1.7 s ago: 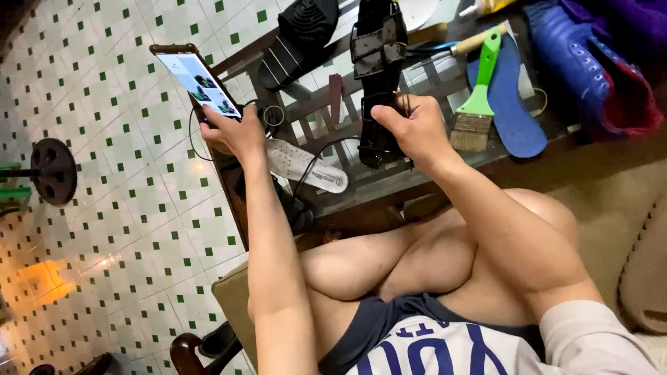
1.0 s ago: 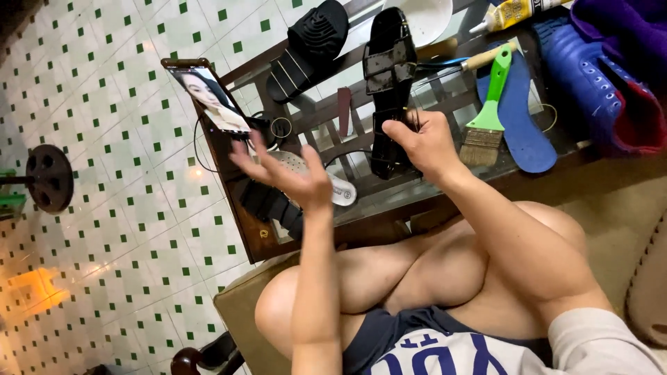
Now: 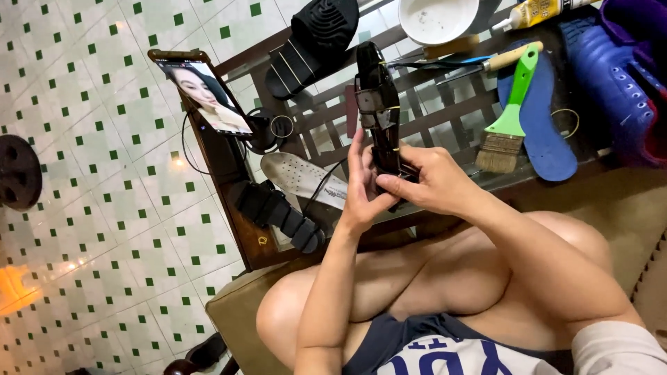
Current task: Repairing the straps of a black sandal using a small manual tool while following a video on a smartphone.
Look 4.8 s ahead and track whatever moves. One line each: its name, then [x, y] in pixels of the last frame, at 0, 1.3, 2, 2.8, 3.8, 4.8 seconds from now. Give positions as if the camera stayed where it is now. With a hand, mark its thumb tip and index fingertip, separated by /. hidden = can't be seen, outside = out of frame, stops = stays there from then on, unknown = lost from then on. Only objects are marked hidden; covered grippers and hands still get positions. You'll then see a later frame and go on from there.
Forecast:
black heeled sandal with grey straps: [379, 117] [344, 133] [353, 133] [353, 131] [344, 131] [336, 141]
left hand: [403, 194]/[360, 128] [350, 164]/[339, 134] [361, 166]/[346, 133] [359, 164]/[346, 133] [356, 161]/[332, 137] [352, 168]/[330, 141]
right hand: [379, 180]/[394, 179] [387, 201]/[385, 192] [397, 199]/[401, 200] [397, 196]/[400, 195] [394, 186]/[401, 192] [377, 205]/[382, 206]

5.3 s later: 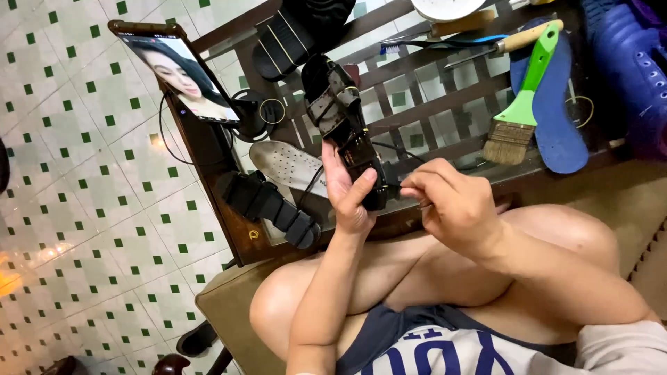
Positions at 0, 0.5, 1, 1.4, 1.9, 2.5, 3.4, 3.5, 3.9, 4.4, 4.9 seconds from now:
black heeled sandal with grey straps: [344, 127] [356, 126] [359, 124] [370, 124] [370, 125] [355, 128] [363, 125] [364, 126] [366, 124] [367, 125] [355, 118]
left hand: [372, 171]/[327, 129] [378, 174]/[340, 126] [383, 176]/[344, 124] [388, 178]/[354, 122] [390, 174]/[354, 122] [374, 168]/[347, 134] [387, 195]/[362, 134] [387, 194]/[363, 134] [385, 200]/[365, 136] [378, 207]/[360, 128] [378, 218]/[342, 124]
right hand: [407, 183]/[407, 182] [403, 179]/[405, 184] [400, 182]/[401, 190] [402, 174]/[406, 182] [401, 175]/[410, 180] [389, 195]/[397, 198] [387, 205]/[393, 206] [388, 204]/[392, 207] [390, 207]/[388, 212] [424, 185]/[412, 172] [400, 196]/[392, 195]

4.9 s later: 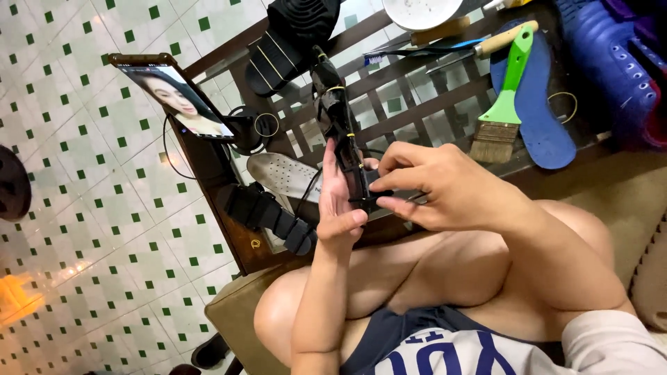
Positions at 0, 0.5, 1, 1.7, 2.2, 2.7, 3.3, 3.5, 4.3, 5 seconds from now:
metal tweezers: [422, 196] [416, 195] [410, 206] [407, 198] [410, 197] [413, 193] [410, 194] [410, 201] hidden hidden
left hand: [367, 220]/[331, 133] [370, 223]/[320, 135] [370, 221]/[325, 135] [370, 221]/[328, 134] [373, 222]/[330, 135] [380, 219]/[335, 136] [370, 201]/[339, 137] [369, 186]/[347, 133] [375, 212]/[334, 135] [380, 221]/[342, 139]
right hand: [384, 197]/[377, 197] [381, 203]/[381, 202] [382, 193]/[384, 197] [380, 204]/[385, 206] [385, 205]/[392, 206] [385, 211]/[399, 205] [383, 200]/[397, 204] [383, 201]/[397, 205] [381, 193]/[393, 198] [390, 214]/[397, 211]

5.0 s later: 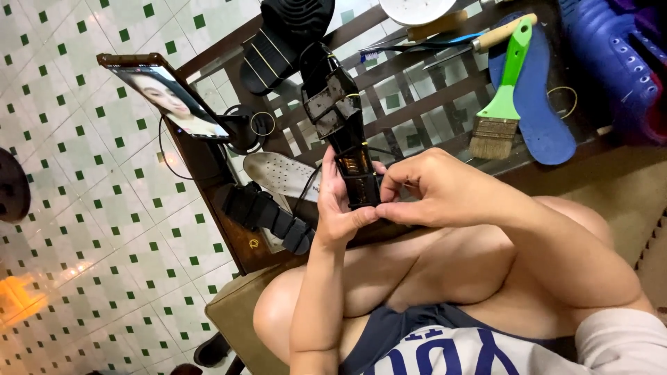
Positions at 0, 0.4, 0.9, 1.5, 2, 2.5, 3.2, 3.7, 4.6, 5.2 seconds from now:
black heeled sandal with grey straps: [341, 127] [340, 127] [333, 126] [330, 126] [325, 127] [318, 127] [331, 126] [335, 125] [343, 124] [349, 123]
metal tweezers: hidden hidden [433, 201] hidden hidden hidden [385, 198] [387, 197] [398, 201] [399, 201]
left hand: [379, 220]/[339, 137] [377, 212]/[337, 133] [370, 214]/[331, 135] [363, 227]/[326, 139] [352, 231]/[322, 137] [349, 228]/[316, 139] [352, 225]/[327, 137] [356, 224]/[333, 137] [361, 223]/[338, 135] [365, 224]/[342, 135]
right hand: [389, 214]/[396, 210] [384, 206]/[395, 207] [379, 206]/[380, 197] [405, 162]/[398, 161] [395, 113]/[390, 110] [404, 156]/[381, 151] [383, 206]/[372, 186] [381, 206]/[374, 188] [390, 195]/[399, 204] [393, 198]/[399, 199]

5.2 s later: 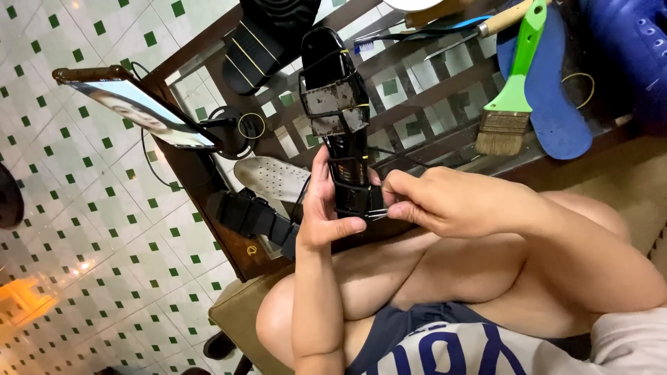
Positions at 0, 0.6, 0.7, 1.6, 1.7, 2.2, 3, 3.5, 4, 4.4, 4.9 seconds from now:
black heeled sandal with grey straps: [341, 126] [331, 122] [328, 121] [324, 123] [326, 123] [330, 123] [330, 125] [320, 126] [317, 127] [310, 131] [328, 128]
metal tweezers: [399, 208] [392, 202] [390, 200] [388, 199] [388, 202] [387, 205] [401, 208] [410, 207] [413, 213] [408, 211] [414, 199]
left hand: [363, 234]/[334, 138] [355, 224]/[323, 137] [353, 221]/[320, 136] [348, 226]/[321, 136] [348, 228]/[323, 134] [352, 224]/[326, 136] [359, 218]/[319, 136] [360, 220]/[313, 133] [357, 217]/[313, 137] [357, 216]/[306, 140] [361, 222]/[321, 140]
right hand: [392, 206]/[399, 205] [384, 200]/[392, 204] [382, 202]/[391, 202] [383, 200]/[384, 193] [380, 203]/[383, 198] [377, 208]/[377, 204] [376, 211]/[363, 203] [379, 206]/[372, 202] [374, 211]/[372, 211] [377, 214]/[374, 211] [381, 204]/[371, 208]

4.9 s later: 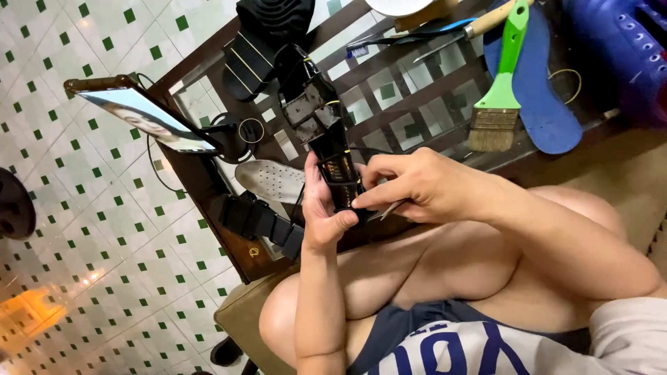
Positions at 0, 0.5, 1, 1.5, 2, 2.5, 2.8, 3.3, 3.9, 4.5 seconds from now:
black heeled sandal with grey straps: [322, 132] [346, 136] [352, 138] [342, 138] [345, 139] [369, 153] [375, 158] [364, 155] [359, 154] [352, 150]
metal tweezers: [405, 197] [409, 203] [399, 210] [421, 202] [409, 204] [409, 213] [414, 216] [412, 221] [412, 216] [398, 218]
left hand: [357, 222]/[316, 144] [365, 224]/[329, 144] [370, 228]/[341, 149] [359, 227]/[334, 146] [361, 233]/[337, 150] [373, 243]/[354, 155] [371, 248]/[358, 160] [355, 242]/[350, 155] [362, 235]/[347, 154] [358, 231]/[341, 154]
right hand: [374, 202]/[365, 207] [382, 214]/[384, 214] [388, 220]/[388, 215] [392, 200]/[394, 210] [376, 207]/[377, 207] [382, 221]/[391, 224] [389, 219]/[397, 228] [378, 226]/[386, 229] [369, 226]/[382, 222] [370, 221]/[380, 219]

